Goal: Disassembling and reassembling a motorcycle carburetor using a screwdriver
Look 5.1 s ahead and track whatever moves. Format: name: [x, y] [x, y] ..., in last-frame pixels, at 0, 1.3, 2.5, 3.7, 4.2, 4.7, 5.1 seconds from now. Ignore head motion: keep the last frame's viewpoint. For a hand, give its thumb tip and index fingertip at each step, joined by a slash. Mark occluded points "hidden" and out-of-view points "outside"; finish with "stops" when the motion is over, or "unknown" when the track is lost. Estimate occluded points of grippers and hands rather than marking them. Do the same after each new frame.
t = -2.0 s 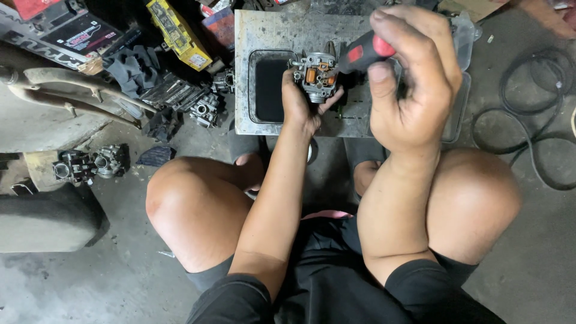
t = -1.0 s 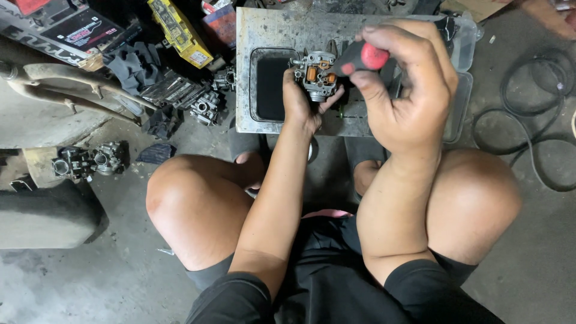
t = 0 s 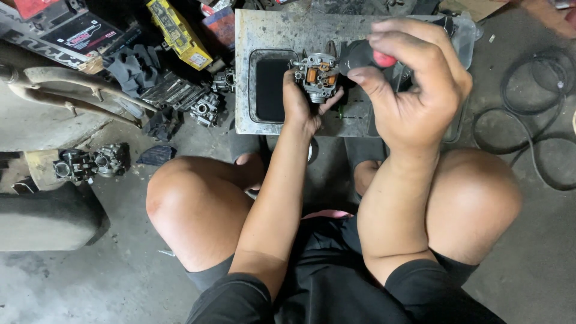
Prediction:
black and red screwdriver: [356, 58] [357, 58] [357, 55] [356, 54] [362, 49] [375, 49] [378, 50]
right hand: [342, 64]/[376, 40] [349, 63]/[383, 27] [367, 52]/[378, 14] [353, 56]/[393, 24] [346, 69]/[379, 14] [355, 65]/[386, 22] [357, 62]/[391, 23]

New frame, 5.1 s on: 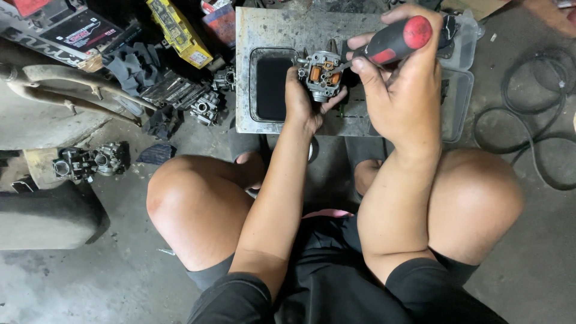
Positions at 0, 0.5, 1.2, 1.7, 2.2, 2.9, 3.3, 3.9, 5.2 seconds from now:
black and red screwdriver: [380, 49] [379, 49] [378, 49] [373, 51] [364, 53] [371, 46] [364, 55] stops
right hand: [359, 61]/[393, 21] [359, 63]/[392, 20] [357, 62]/[391, 21] [349, 65]/[385, 25] [333, 67]/[382, 27] [337, 62]/outside [343, 74]/[387, 13] [346, 69]/[385, 16] [338, 67]/[387, 21]

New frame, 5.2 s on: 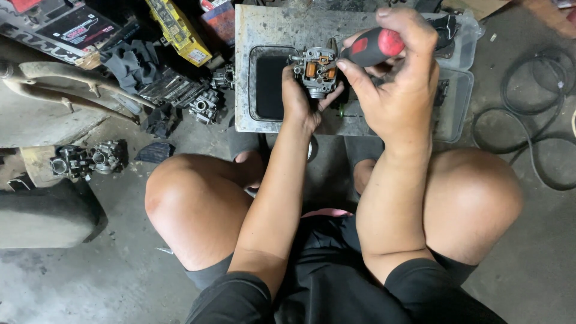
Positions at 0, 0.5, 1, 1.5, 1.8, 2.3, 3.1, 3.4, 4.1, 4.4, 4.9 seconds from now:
black and red screwdriver: [362, 51] [366, 47] [362, 49] [362, 51] [362, 51] [354, 54] [355, 53] [357, 51] [361, 46] [364, 43] [394, 49]
left hand: [292, 65]/[317, 58] [291, 66]/[311, 57] [291, 66]/[315, 57] [290, 66]/[314, 58] [291, 65]/[316, 58] [288, 65]/[312, 58] [287, 65]/[311, 58] [288, 66]/[310, 58] [282, 63]/[307, 54] [283, 63]/[304, 54] [283, 61]/[309, 54]
right hand: [338, 65]/[389, 18] [337, 60]/[400, 7] [346, 68]/[387, 15] [346, 65]/[387, 21] [345, 63]/[386, 20] [340, 69]/[375, 25] [341, 70]/[377, 27] [341, 64]/[379, 23] [336, 56]/[391, 19] [340, 53]/[395, 16] [365, 56]/[459, 13]

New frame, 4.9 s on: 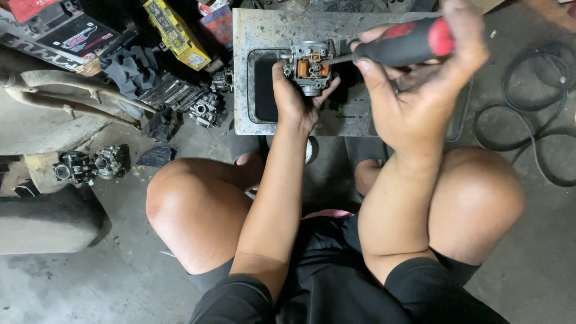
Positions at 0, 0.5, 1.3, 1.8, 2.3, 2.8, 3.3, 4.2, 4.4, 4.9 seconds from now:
silver carburetor with orange floats: [310, 68] [306, 66] [308, 66] [304, 66] [306, 61] [309, 57] [317, 55] [324, 53] stops
black and red screwdriver: [387, 49] [392, 36] [336, 65] [351, 122] stops
left hand: [282, 62]/[307, 54] [274, 62]/[306, 51] [277, 60]/[309, 48] [275, 61]/[307, 49] [275, 55]/[304, 43] [278, 53]/[305, 42] [284, 49]/[310, 37] [287, 43]/[320, 29] [286, 42]/[319, 32] [290, 37]/[320, 38]
right hand: [361, 56]/[452, 12] [382, 44]/outside [341, 71]/[341, 39] [350, 43]/[348, 52] [321, 76]/[323, 30] [329, 80]/[327, 24] [332, 81]/[336, 24] [344, 73]/[349, 20] [345, 72]/[348, 18] [344, 63]/[343, 17]

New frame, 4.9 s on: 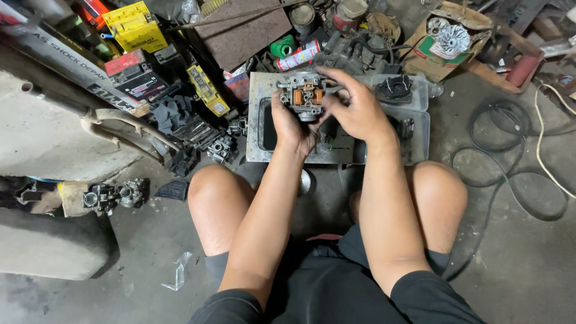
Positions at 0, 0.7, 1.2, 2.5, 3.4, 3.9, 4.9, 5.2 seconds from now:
silver carburetor with orange floats: [305, 95] [315, 79] [350, 73] [350, 85] [328, 100] [326, 104] [334, 98] [327, 101]
left hand: [278, 84]/[301, 86] [290, 76]/[285, 71] [306, 80]/[307, 83] [334, 99]/[333, 75] [313, 107]/[299, 105] [309, 112]/[301, 100] [313, 98]/[315, 79] [317, 106]/[311, 86]
right hand: [317, 98]/[313, 66] [339, 69]/[334, 63] [388, 64]/[352, 66] [383, 76]/[341, 60] [355, 72]/[318, 77] [352, 72]/[339, 82] [370, 73]/[342, 75] [350, 63]/[328, 75]

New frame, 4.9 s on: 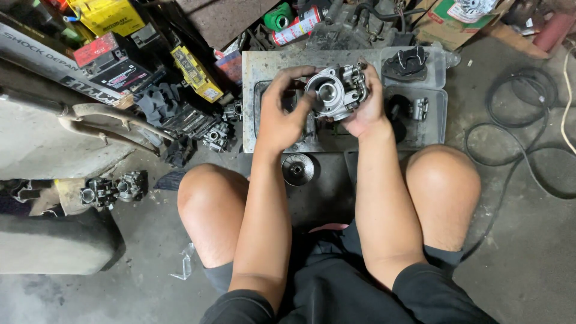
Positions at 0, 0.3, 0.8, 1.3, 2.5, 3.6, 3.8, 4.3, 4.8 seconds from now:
silver carburetor with orange floats: [336, 91] [329, 95] [320, 101] [339, 88] [336, 65] [291, 80] [299, 81] [318, 86] [288, 77]
left hand: [313, 93]/[314, 72] [318, 100]/[311, 79] [317, 100]/[302, 90] [295, 108]/[288, 61] [328, 104]/[305, 75] [294, 87]/[277, 64] [316, 97]/[290, 64] [328, 102]/[308, 65] [309, 89]/[279, 58]
right hand: [374, 63]/[345, 66] [352, 53]/[329, 67] [339, 66]/[307, 71] [374, 60]/[335, 64] [379, 82]/[357, 38] [319, 96]/[319, 78] [322, 98]/[331, 76] [326, 101]/[339, 73] [324, 91]/[323, 81]

